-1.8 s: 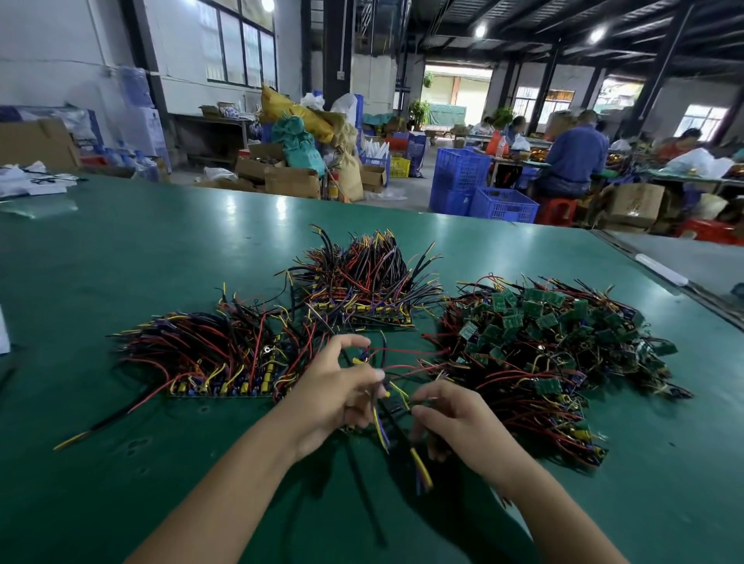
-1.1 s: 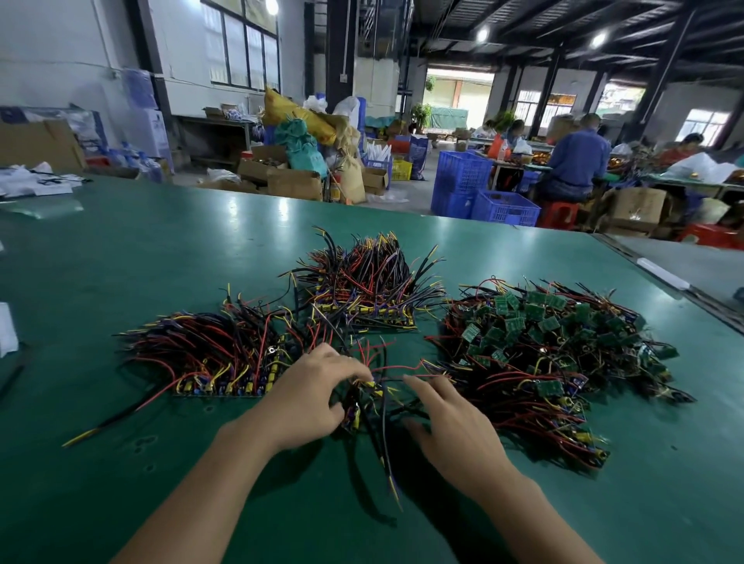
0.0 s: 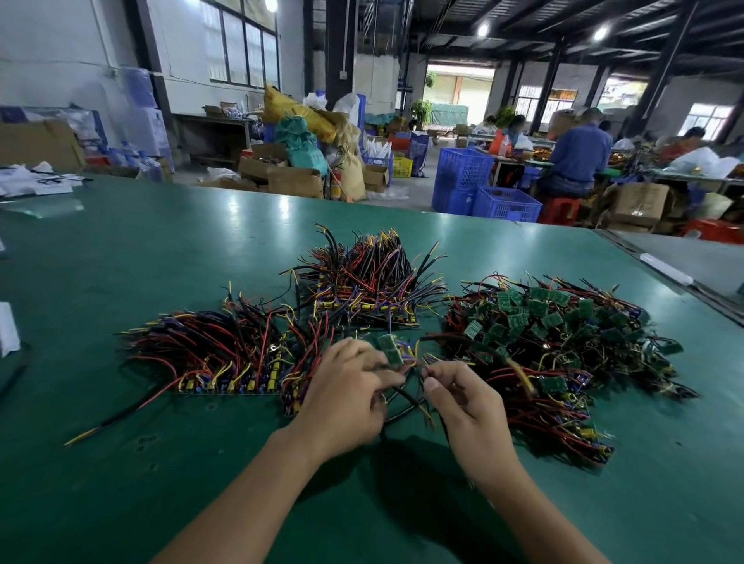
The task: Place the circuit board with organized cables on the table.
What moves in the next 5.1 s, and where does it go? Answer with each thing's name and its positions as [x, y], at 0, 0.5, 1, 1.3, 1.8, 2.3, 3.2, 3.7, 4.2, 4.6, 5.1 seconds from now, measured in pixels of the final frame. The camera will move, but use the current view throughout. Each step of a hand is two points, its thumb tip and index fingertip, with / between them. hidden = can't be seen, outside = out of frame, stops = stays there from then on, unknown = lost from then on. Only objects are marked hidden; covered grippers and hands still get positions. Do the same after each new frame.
small green circuit board with wires: hidden [352, 379] [338, 272] [381, 251] [479, 325] [477, 347] [493, 370] [487, 356] [518, 336] [531, 346] hidden
small green circuit board with wires: [393, 356] [431, 340] [332, 425] [328, 450] [328, 450] [328, 450] [339, 412] [347, 339] [329, 338] [353, 357] [377, 368]
small green circuit board with wires: [387, 343] [434, 326] [333, 409] [324, 428] hidden hidden [328, 401] [337, 335] [322, 334] [341, 351] [364, 363]
left hand: [387, 398]/[404, 369] [345, 314]/[356, 318] [348, 221]/[354, 220] [405, 161]/[409, 165] [503, 276]/[496, 275] [510, 318]/[508, 306] [339, 432]/[344, 401] [361, 338]/[357, 341] [312, 329]/[329, 332] [338, 350]/[327, 336] [365, 368]/[362, 358]
right hand: [427, 378]/[425, 385] [445, 376]/[443, 383] [363, 450]/[360, 454] [406, 381]/[420, 422] [461, 340]/[480, 312] [470, 348]/[460, 344] [508, 367]/[563, 336] [489, 351]/[489, 338] [520, 332]/[517, 304] [564, 373]/[514, 351] [404, 376]/[396, 364]

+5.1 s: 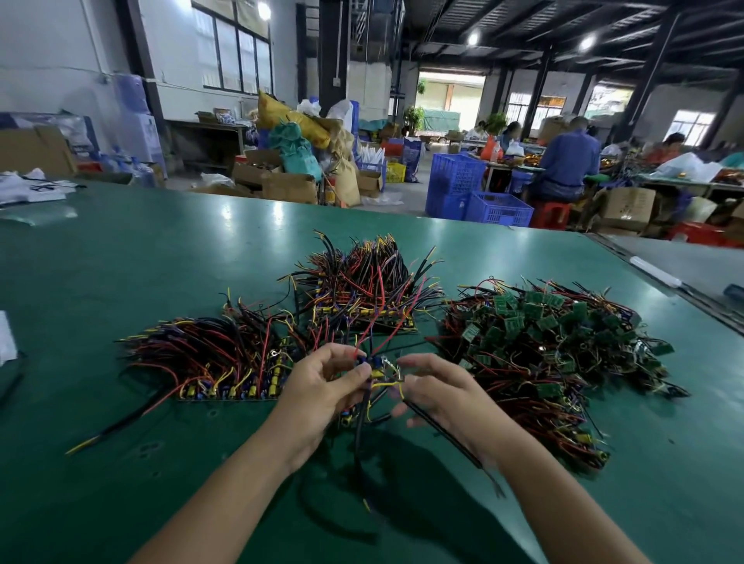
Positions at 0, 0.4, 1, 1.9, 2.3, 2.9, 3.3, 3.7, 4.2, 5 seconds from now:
small green circuit board with wires: [379, 371] [390, 384] [395, 392] [402, 407] [418, 400] [442, 362] [412, 373] [407, 380] [379, 376] [490, 346]
small green circuit board with wires: [365, 366] [378, 378] [381, 388] [383, 401] [363, 403] [349, 409] hidden hidden hidden [348, 418]
left hand: [367, 371]/[363, 362] [384, 377]/[376, 377] [386, 397]/[387, 380] [389, 398]/[398, 397] [372, 388]/[381, 388] [338, 390]/[371, 391] [412, 374]/[416, 349] [412, 411]/[419, 362] [405, 394]/[383, 373] [361, 365]/[348, 375]
right hand: [405, 378]/[397, 367] [390, 398]/[388, 391] [388, 397]/[383, 394] [394, 402]/[389, 406] [409, 392]/[408, 390] [470, 344]/[432, 352] [429, 377]/[411, 357] [417, 383]/[431, 331] [404, 404]/[392, 374] [512, 330]/[508, 332]

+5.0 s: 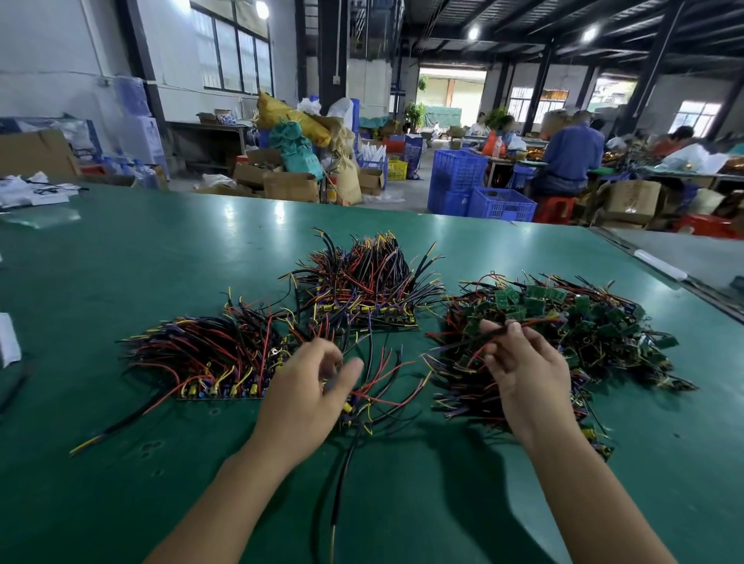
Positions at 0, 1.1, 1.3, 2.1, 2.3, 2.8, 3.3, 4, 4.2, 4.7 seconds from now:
small green circuit board with wires: [348, 415] [362, 361] [376, 361] [412, 331] [409, 329] [409, 328] [460, 323] [509, 354] [529, 361] [537, 365]
small green circuit board with wires: hidden hidden hidden hidden hidden hidden hidden [362, 418] [361, 421] [382, 382]
small green circuit board with wires: hidden hidden hidden hidden hidden hidden hidden [354, 417] [355, 421] [373, 382]
small green circuit board with wires: hidden hidden hidden hidden hidden hidden hidden [347, 417] [349, 421] [362, 383]
left hand: [360, 362]/[348, 372] [362, 368]/[364, 344] [373, 364]/[379, 340] [419, 337]/[428, 313] [420, 331]/[418, 311] [425, 345]/[414, 323] [459, 339]/[436, 292] [375, 416]/[360, 397] [382, 413]/[356, 383] [366, 377]/[366, 386]
right hand: [513, 324]/[509, 327] [427, 356]/[377, 375] [385, 389]/[376, 358] [410, 367]/[405, 391] [432, 362]/[398, 385] [409, 373]/[413, 403] [441, 353]/[452, 386] [530, 354]/[521, 343] [543, 353]/[532, 363] [536, 344]/[548, 353]

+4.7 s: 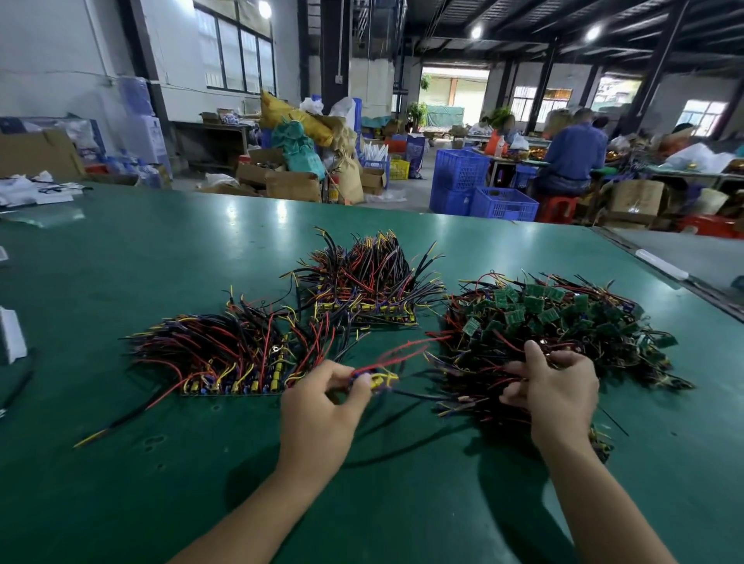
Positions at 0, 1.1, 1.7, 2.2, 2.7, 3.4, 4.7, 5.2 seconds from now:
small green circuit board with wires: [381, 379] [397, 391] [402, 409] [412, 389] [477, 371] [538, 345] hidden hidden
small green circuit board with wires: [372, 379] [385, 394] [386, 407] [375, 393] [334, 367] [337, 366] [397, 396] [401, 403]
small green circuit board with wires: [362, 380] [375, 395] [371, 402] [364, 396] [327, 376] [330, 374] [386, 402] [387, 407]
left hand: [365, 374]/[365, 383] [381, 393]/[370, 400] [394, 388]/[408, 422] [377, 371]/[377, 408] [332, 349]/[335, 383] [334, 349]/[336, 382] [391, 387]/[391, 420] [391, 383]/[396, 425]
right hand: [534, 342]/[547, 351] [403, 389]/[400, 401] [399, 393]/[396, 410] [411, 386]/[397, 392] [459, 372]/[446, 354] [500, 349]/[509, 321] [395, 395]/[398, 410] [399, 408]/[393, 406]

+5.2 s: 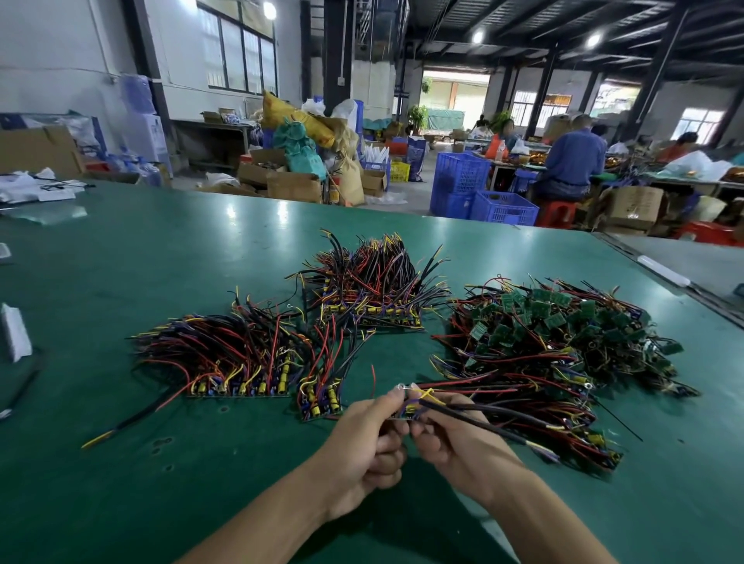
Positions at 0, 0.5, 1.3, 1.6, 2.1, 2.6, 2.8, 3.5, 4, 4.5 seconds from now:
small green circuit board with wires: [413, 407] [414, 411] [451, 420] [450, 431] [516, 342] [537, 344] hidden hidden hidden hidden
small green circuit board with wires: [399, 410] [401, 412] [350, 371] [343, 367] [342, 368] [360, 367] [367, 371] [391, 390] [476, 352] [556, 345]
left hand: [403, 386]/[409, 429] [401, 387]/[411, 433] [344, 353]/[362, 381] [339, 352]/[356, 375] [336, 348]/[358, 372] [348, 351]/[380, 373] [355, 355]/[388, 376] [398, 378]/[407, 416] [428, 433]/[429, 453] [432, 448]/[432, 462]
right hand: [410, 411]/[404, 410] [407, 394]/[409, 418] [441, 403]/[425, 379] [442, 399]/[439, 410] [488, 329]/[505, 323] [488, 351]/[521, 313] [416, 404]/[428, 341] [393, 367]/[380, 380] [455, 339]/[449, 334] [522, 347]/[548, 324]

